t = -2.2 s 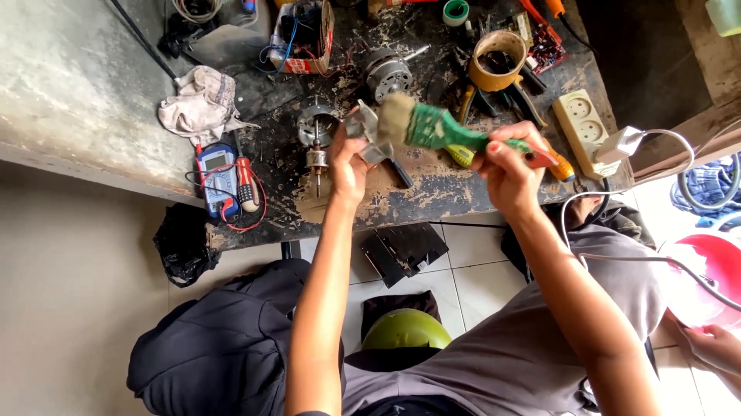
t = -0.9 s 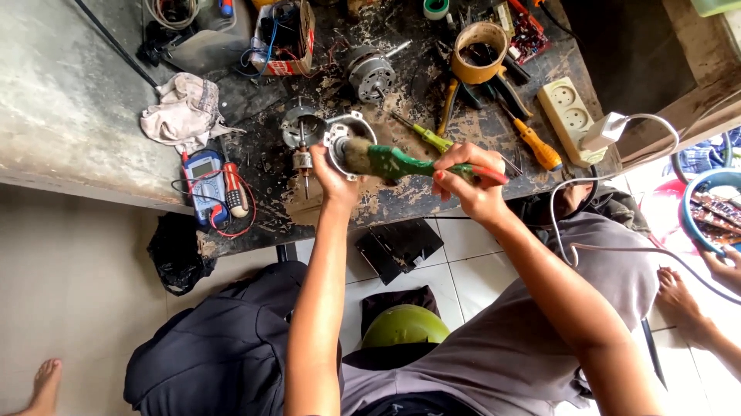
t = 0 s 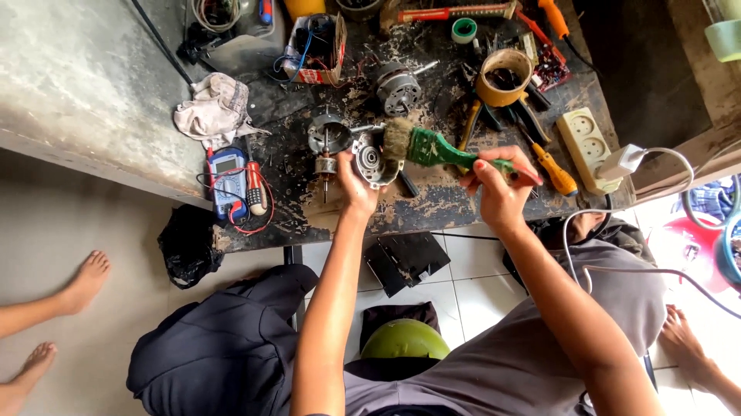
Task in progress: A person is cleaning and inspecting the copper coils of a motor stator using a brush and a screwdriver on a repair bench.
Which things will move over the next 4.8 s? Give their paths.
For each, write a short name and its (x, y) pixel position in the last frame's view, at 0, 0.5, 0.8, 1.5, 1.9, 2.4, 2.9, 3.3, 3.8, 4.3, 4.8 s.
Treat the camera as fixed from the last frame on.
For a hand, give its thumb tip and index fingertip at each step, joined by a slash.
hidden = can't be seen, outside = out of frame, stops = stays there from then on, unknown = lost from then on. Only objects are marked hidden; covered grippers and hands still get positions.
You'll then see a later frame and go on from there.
green paintbrush with red tip: (452, 155) (482, 138) (498, 134) (473, 134) (416, 168) (402, 175) (420, 159) (408, 175) (404, 168) (410, 164) (402, 164)
silver motor end cap: (375, 158) (346, 130) (391, 130) (429, 148) stops
stator with copper coils: hidden (360, 162) (360, 162) (360, 162) (358, 159) (360, 158) (368, 156) (374, 157) (373, 157) (380, 159) (356, 157)
left hand: (350, 150)/(372, 150) (326, 125)/(336, 128) (403, 127)/(372, 116) (412, 157)/(380, 131) (386, 168)/(343, 141) (385, 173)/(349, 145) (382, 176)/(348, 145) (382, 174)/(350, 144) (380, 176)/(348, 145) (390, 174)/(362, 147) (378, 171)/(351, 142)
right hand: (480, 163)/(481, 157) (508, 145)/(511, 142) (523, 143)/(528, 139) (498, 144)/(498, 134) (433, 182)/(427, 173) (414, 195)/(409, 189) (430, 181)/(428, 172) (413, 195)/(412, 187) (408, 187)/(406, 179) (429, 174)/(424, 162) (422, 172)/(412, 167)

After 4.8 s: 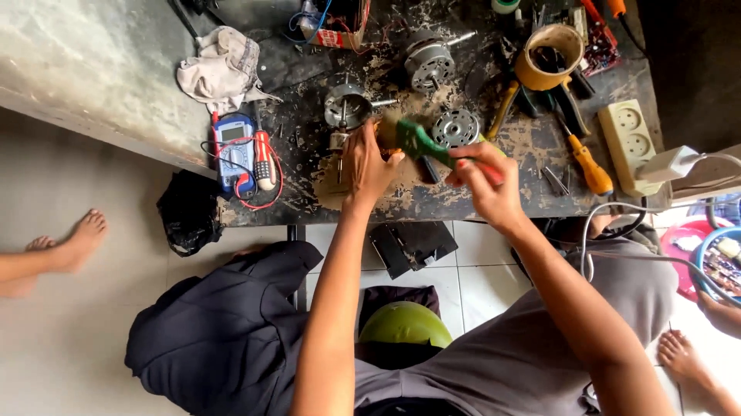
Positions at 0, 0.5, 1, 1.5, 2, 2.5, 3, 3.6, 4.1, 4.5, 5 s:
green paintbrush with red tip: (434, 149) (465, 134) (459, 149) (457, 152) (455, 155) (455, 146) (412, 165) (448, 161) (474, 142) (461, 152) (473, 147)
stator with copper coils: (388, 139) (399, 138) (397, 145) (395, 143) (394, 148) (393, 149) (398, 145) (393, 149) (398, 147) (403, 146) (392, 150)
left hand: (401, 152)/(374, 118) (405, 157)/(391, 128) (406, 161)/(387, 129) (404, 160)/(386, 134) (400, 174)/(382, 126) (399, 171)/(360, 142) (403, 173)/(364, 145) (404, 173)/(369, 146) (400, 171)/(389, 133) (413, 166)/(397, 131) (375, 164)/(389, 125)
right hand: (455, 161)/(445, 154) (492, 144)/(481, 137) (488, 151)/(475, 148) (486, 158)/(474, 154) (490, 154)/(480, 149) (475, 162)/(466, 155) (433, 186)/(426, 183) (475, 171)/(463, 172) (492, 156)/(486, 149) (482, 166)/(474, 159) (497, 157)/(490, 150)

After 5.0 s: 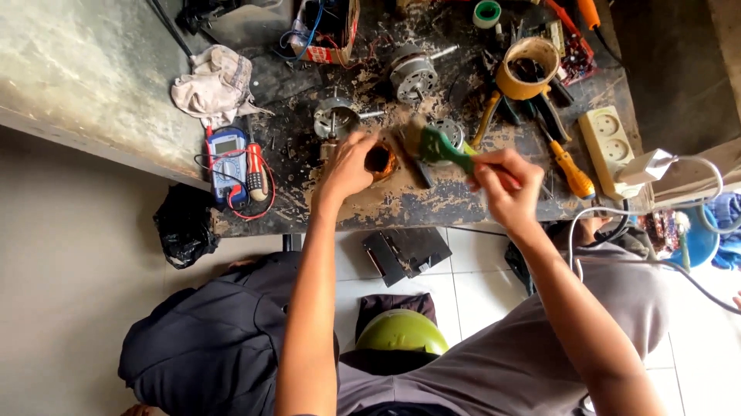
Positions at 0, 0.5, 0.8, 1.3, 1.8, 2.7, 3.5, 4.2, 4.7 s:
green paintbrush with red tip: (454, 156) (443, 171) (454, 143) (432, 160) (448, 153) (435, 165) (416, 141) (411, 183) (421, 123)
stator with copper coils: (379, 161) (375, 158) (380, 159) (380, 159) (378, 160) (374, 161) (389, 165) (393, 158) (395, 160)
left hand: (363, 175)/(376, 137) (375, 174)/(371, 144) (387, 181)/(372, 144) (386, 180)/(374, 155) (389, 176)/(370, 137) (387, 188)/(355, 136) (406, 190)/(356, 152) (415, 182)/(356, 149) (411, 183)/(358, 149)
right hand: (478, 165)/(470, 159) (484, 165)/(476, 159) (477, 160)/(468, 154) (459, 158)/(451, 155) (468, 166)/(461, 163) (467, 167)/(458, 163) (417, 141)/(413, 135) (415, 179)/(413, 182) (431, 123)/(427, 116)

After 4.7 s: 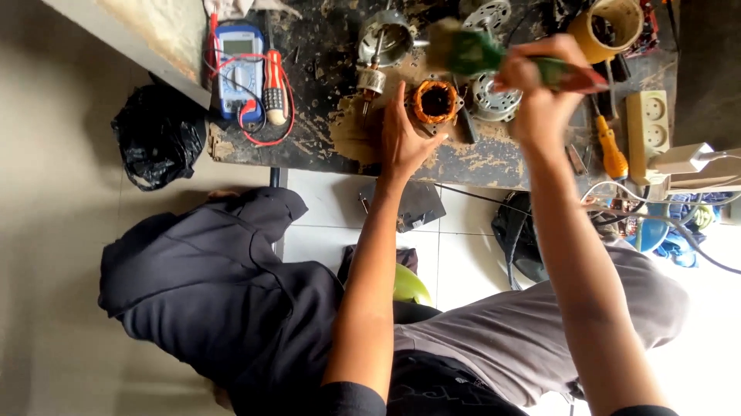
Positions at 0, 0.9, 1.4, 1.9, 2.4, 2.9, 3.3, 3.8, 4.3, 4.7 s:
green paintbrush with red tip: (507, 62) (523, 127) (517, 134) (516, 130) (528, 127) (499, 136) (501, 148) (503, 143) (503, 147) (504, 139)
left hand: (445, 132)/(400, 82) (442, 136)/(401, 84) (439, 140)/(404, 84) (436, 139)/(422, 93) (432, 118)/(430, 115) (442, 106)/(425, 105) (432, 101)/(418, 102) (431, 100)/(417, 102) (422, 93)/(408, 99) (422, 91)/(408, 98)
right hand: (518, 64)/(519, 55) (525, 126)/(530, 124) (514, 138)/(514, 140) (518, 137)/(514, 138) (532, 130)/(536, 126) (504, 145)/(501, 145) (506, 157)/(500, 154) (507, 149)/(505, 152) (510, 157)/(504, 157) (508, 144)/(502, 146)

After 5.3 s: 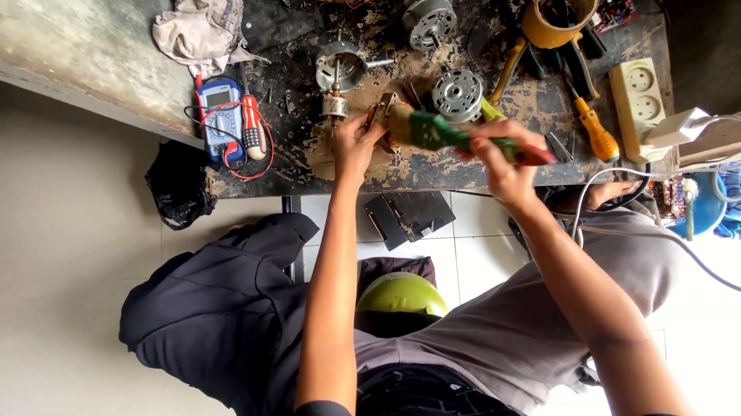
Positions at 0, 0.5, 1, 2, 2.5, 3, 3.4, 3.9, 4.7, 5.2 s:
green paintbrush with red tip: (461, 139) (476, 123) (476, 126) (445, 149) (458, 147) (461, 136) (444, 170) (454, 156) (480, 123) (476, 129)
stator with copper coils: (390, 120) (397, 135) (402, 130) (386, 121) (389, 123) (387, 128) (390, 126) (390, 121) (399, 119) (388, 131)
left hand: (387, 117)/(381, 113) (397, 133)/(387, 115) (394, 126)/(393, 126) (386, 128)/(370, 120) (384, 132)/(375, 125) (377, 128)/(382, 99) (384, 129)/(374, 107) (383, 130)/(367, 122) (400, 136)/(397, 108) (391, 156)/(376, 127)
right hand: (474, 138)/(466, 136) (478, 128)/(475, 126) (488, 123)/(487, 125) (456, 159)/(450, 158) (473, 151)/(462, 151) (470, 139)/(465, 142) (445, 166)/(443, 164) (460, 152)/(459, 154) (486, 130)/(484, 132) (479, 134)/(479, 132)

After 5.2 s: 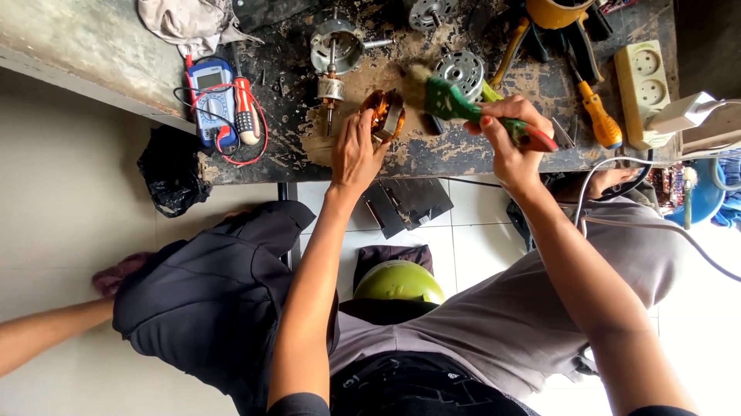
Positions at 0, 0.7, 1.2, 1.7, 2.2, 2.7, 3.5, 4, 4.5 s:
green paintbrush with red tip: (475, 112) (445, 127) (439, 134) (463, 114) (467, 108) (489, 94) (480, 98) (459, 110) (451, 114)
left hand: (388, 141)/(372, 110) (381, 136)/(371, 106) (377, 138)/(371, 109) (379, 140)/(374, 104) (382, 140)/(375, 104) (387, 136)/(370, 104) (394, 124)/(373, 108) (384, 113)/(373, 81) (374, 108)/(380, 101)
right hand: (478, 117)/(478, 115) (447, 140)/(448, 139) (445, 152)/(442, 151) (467, 121)/(467, 122) (481, 109)/(480, 106) (498, 95)/(498, 93) (516, 97)/(508, 93) (473, 114)/(464, 114) (467, 122)/(460, 123)

